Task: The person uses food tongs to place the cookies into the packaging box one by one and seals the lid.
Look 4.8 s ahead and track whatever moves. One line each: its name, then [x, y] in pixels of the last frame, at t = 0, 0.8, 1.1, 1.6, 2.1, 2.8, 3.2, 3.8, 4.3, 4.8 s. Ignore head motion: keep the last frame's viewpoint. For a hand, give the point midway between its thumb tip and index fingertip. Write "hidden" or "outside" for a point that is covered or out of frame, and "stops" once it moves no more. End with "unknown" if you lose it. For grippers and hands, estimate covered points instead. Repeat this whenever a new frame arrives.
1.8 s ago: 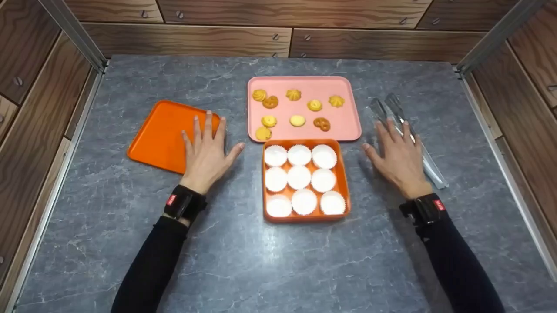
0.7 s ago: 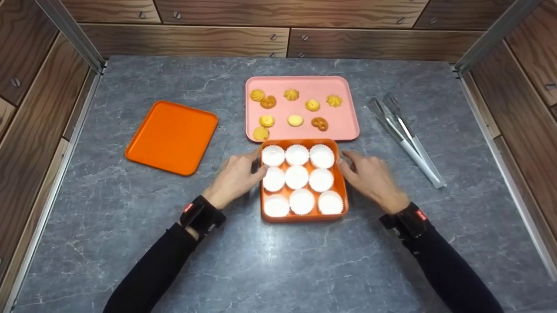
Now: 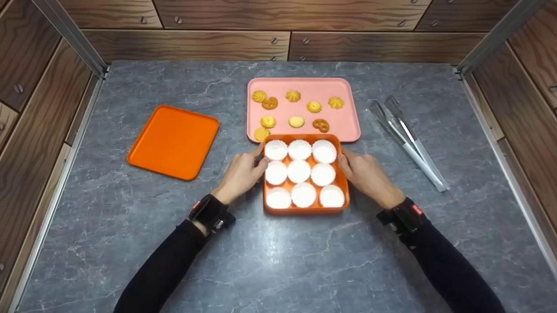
metal food tongs: [411, 143] [411, 143] [411, 143] [407, 142] [393, 130] [353, 120] [349, 118] [351, 120] [356, 115] [342, 131]
yellow swirl cookie: [314, 107] [314, 107] [314, 107] [314, 107] [314, 107] [314, 107] [314, 107] [318, 102] [320, 94] [299, 110]
right hand: [344, 157] [396, 134] [409, 145] [409, 154] [395, 139] [359, 134] [355, 133] [355, 133] [358, 128] [350, 143]

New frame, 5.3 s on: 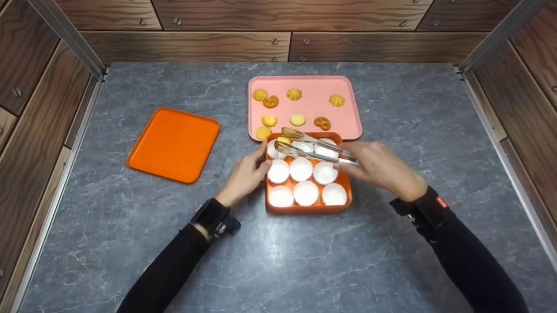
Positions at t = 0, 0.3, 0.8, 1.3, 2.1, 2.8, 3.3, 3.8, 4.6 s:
metal food tongs: [334, 154] [330, 157] [327, 158] [333, 156] [376, 121] [371, 122] [371, 122] [374, 124] [375, 135]
yellow swirl cookie: [284, 142] [280, 146] [278, 148] stops
right hand: [342, 164] [337, 168] [334, 168] [340, 167] [382, 132] [376, 133] [374, 130] [376, 131] [381, 144]

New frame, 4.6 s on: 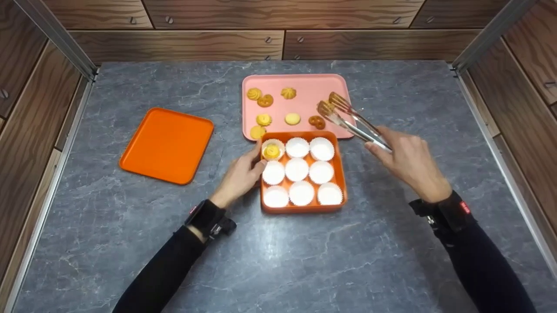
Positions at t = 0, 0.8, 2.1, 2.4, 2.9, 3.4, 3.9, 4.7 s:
metal food tongs: [370, 134] [355, 162] [349, 167] [350, 167] [369, 143] [367, 132] [361, 135] [360, 135]
golden star-shaped cookie: [331, 107] [306, 136] [299, 145] [297, 150] stops
right hand: [375, 142] [362, 167] [350, 171] [350, 170] [373, 152] [371, 145] [364, 143] [362, 144]

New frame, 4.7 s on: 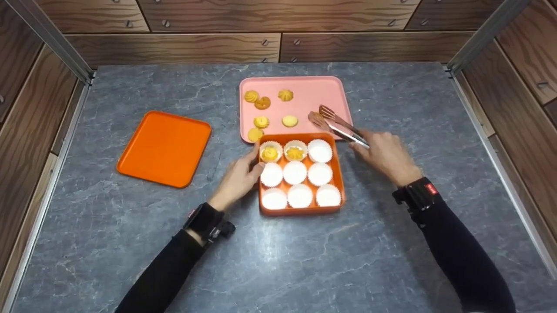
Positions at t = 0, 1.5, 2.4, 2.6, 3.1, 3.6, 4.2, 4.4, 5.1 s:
metal food tongs: [357, 136] [365, 152] [365, 165] [364, 167] [363, 167] [359, 155] [347, 122] [339, 120] [336, 123]
brown pretzel cookie: [319, 120] [318, 128] [320, 146] [320, 148] [318, 153] stops
right hand: [359, 145] [373, 160] [374, 173] [372, 174] [369, 173] [366, 162] [352, 131] [345, 129] [341, 131]

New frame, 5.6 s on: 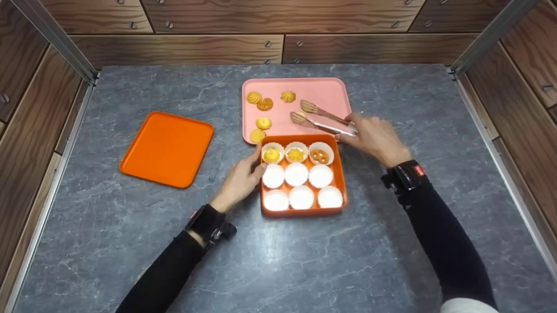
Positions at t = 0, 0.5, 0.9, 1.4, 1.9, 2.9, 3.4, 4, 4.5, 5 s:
metal food tongs: [343, 128] [343, 130] [344, 132] [352, 130] [361, 130] [363, 145] [349, 165] [338, 178] [335, 178] [333, 178]
pale smooth round cookie: [300, 114] [301, 115] [303, 114] [311, 109] [321, 108] [312, 122] [293, 148] [277, 168] [274, 172] [273, 172]
right hand: [347, 135] [348, 138] [349, 139] [355, 136] [366, 137] [369, 152] [355, 172] [341, 185] [336, 185] [333, 185]

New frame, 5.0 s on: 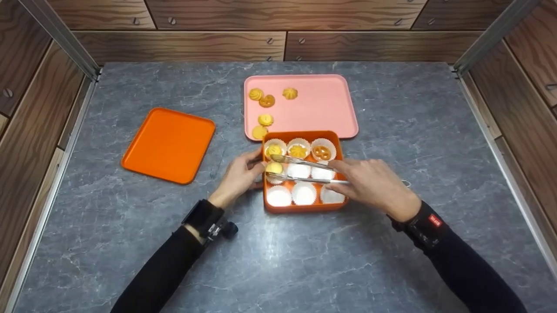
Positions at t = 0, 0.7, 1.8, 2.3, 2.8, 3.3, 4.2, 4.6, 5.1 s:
metal food tongs: [334, 175] [335, 167] [309, 122] [309, 123] [311, 123] [316, 121] [333, 127] [338, 139] [346, 149]
yellow swirl cookie: [265, 119] [265, 119] [265, 119] [268, 118] [272, 114] [276, 111] [289, 107] [290, 120] [294, 132]
right hand: [334, 182] [341, 171] [316, 134] [315, 134] [318, 133] [323, 133] [340, 138] [344, 148] [353, 158]

